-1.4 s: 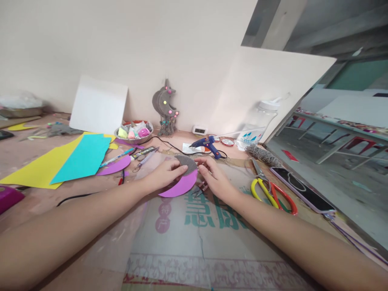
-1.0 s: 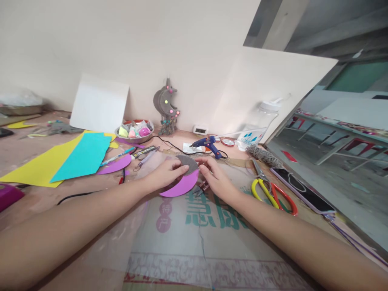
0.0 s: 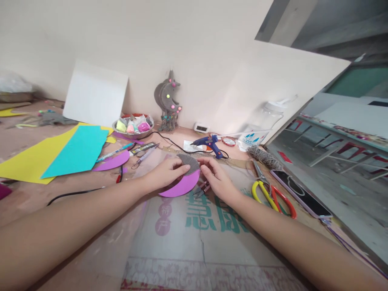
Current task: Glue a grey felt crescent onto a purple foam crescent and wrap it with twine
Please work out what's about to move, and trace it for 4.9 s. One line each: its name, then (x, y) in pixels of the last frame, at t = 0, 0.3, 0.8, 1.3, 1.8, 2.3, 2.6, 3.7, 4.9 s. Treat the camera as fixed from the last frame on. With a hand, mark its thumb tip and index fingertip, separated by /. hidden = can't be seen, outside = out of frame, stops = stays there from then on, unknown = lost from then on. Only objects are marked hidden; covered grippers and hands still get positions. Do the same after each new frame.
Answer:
right hand: (202, 166)/(197, 161) (202, 166)/(197, 161) (202, 166)/(197, 161) (199, 169)/(197, 175) (199, 170)/(198, 169) (202, 167)/(197, 170) (201, 167)/(199, 172) (200, 169)/(196, 168) (202, 166)/(197, 162)

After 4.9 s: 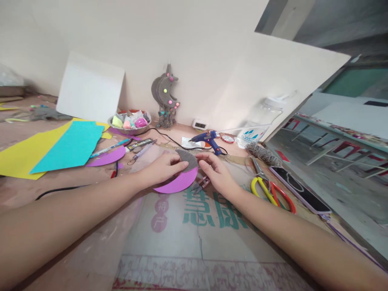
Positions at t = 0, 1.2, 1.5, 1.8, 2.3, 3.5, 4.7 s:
thin twine strand: hidden hidden hidden (201, 162) (209, 155) (203, 163) hidden
right hand: (200, 161)/(195, 158) (200, 161)/(194, 164) (198, 164)/(195, 166) (202, 159)/(199, 165) (232, 139)/(228, 144) (210, 161)/(206, 158) (195, 174)/(194, 178)

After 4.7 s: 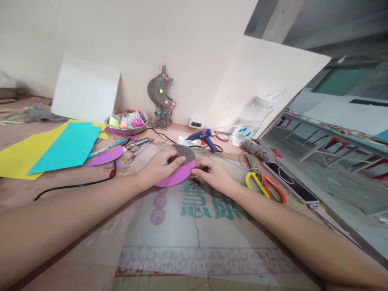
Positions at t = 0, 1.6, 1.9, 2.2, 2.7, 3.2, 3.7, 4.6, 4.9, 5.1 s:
purple foam crescent with grey covering: (184, 167) (189, 156) (192, 159) (193, 159) (193, 157) (190, 153) (189, 151) (190, 152) (187, 150) (185, 151)
blue hot glue gun: (202, 134) (202, 134) (202, 134) (202, 134) (202, 134) (202, 134) (202, 134) (206, 132) (228, 126) (224, 145)
left hand: (185, 158)/(173, 166) (181, 157)/(175, 164) (183, 160)/(181, 167) (186, 159)/(182, 166) (187, 158)/(182, 166) (183, 152)/(175, 163) (180, 148)/(176, 159) (181, 149)/(174, 161) stops
right hand: (191, 170)/(191, 174) (206, 155)/(206, 156) (202, 156)/(202, 161) (201, 157)/(201, 162) (201, 157)/(202, 163) (204, 155)/(204, 164) (217, 151)/(217, 143) (204, 143)/(206, 143) (220, 136)/(218, 136) (218, 155)/(217, 159)

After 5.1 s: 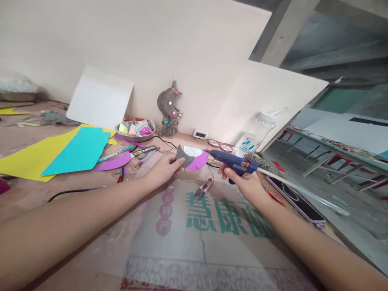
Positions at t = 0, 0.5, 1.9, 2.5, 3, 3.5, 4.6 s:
blue hot glue gun: (233, 160) (215, 178) (213, 180) (215, 179) (217, 177) (217, 175) (221, 170)
right hand: (224, 169)/(222, 171) (209, 182)/(210, 182) (207, 184)/(207, 185) (208, 182)/(206, 185) (210, 179)/(208, 179) (210, 177)/(211, 175) (214, 173)/(215, 173)

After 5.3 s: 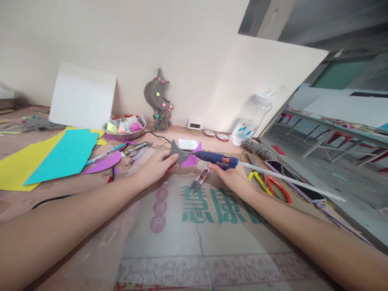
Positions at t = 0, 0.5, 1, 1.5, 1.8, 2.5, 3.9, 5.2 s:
purple foam crescent with grey covering: (187, 156) (188, 157) (187, 157) (185, 153) (189, 156) (187, 154) (186, 153) (193, 167)
blue hot glue gun: (216, 158) (216, 158) (216, 159) (226, 155) (239, 132) (200, 136) stops
thin twine strand: hidden hidden hidden hidden hidden hidden (197, 160) (204, 156)
left hand: (180, 155)/(173, 168) (181, 156)/(174, 168) (180, 154)/(174, 166) (178, 151)/(174, 161) (180, 155)/(174, 167) (179, 153)/(174, 166) (179, 156)/(176, 167) (187, 176)/(186, 166)
right hand: (209, 162)/(210, 161) (209, 162)/(210, 164) (208, 164)/(209, 164) (218, 160)/(218, 169) (235, 137)/(227, 143) (199, 142)/(201, 143) (202, 159)/(196, 161) (208, 150)/(205, 157)

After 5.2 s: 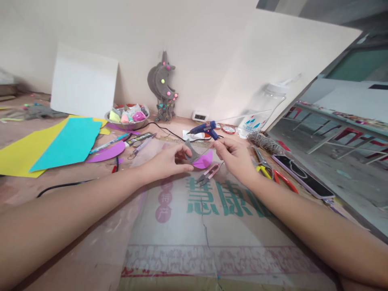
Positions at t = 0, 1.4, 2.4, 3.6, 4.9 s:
purple foam crescent with grey covering: (199, 159) (198, 160) (192, 164) stops
thin twine strand: (211, 148) (205, 156) (203, 143) hidden hidden
left hand: (193, 168)/(192, 158) (190, 153)/(188, 158) (183, 151)/(185, 149) (187, 158)/(193, 150) (185, 154)/(192, 144)
right hand: (216, 142)/(212, 150) (208, 155)/(206, 160) (211, 149)/(206, 146) (198, 164)/(197, 167) (203, 157)/(202, 163)

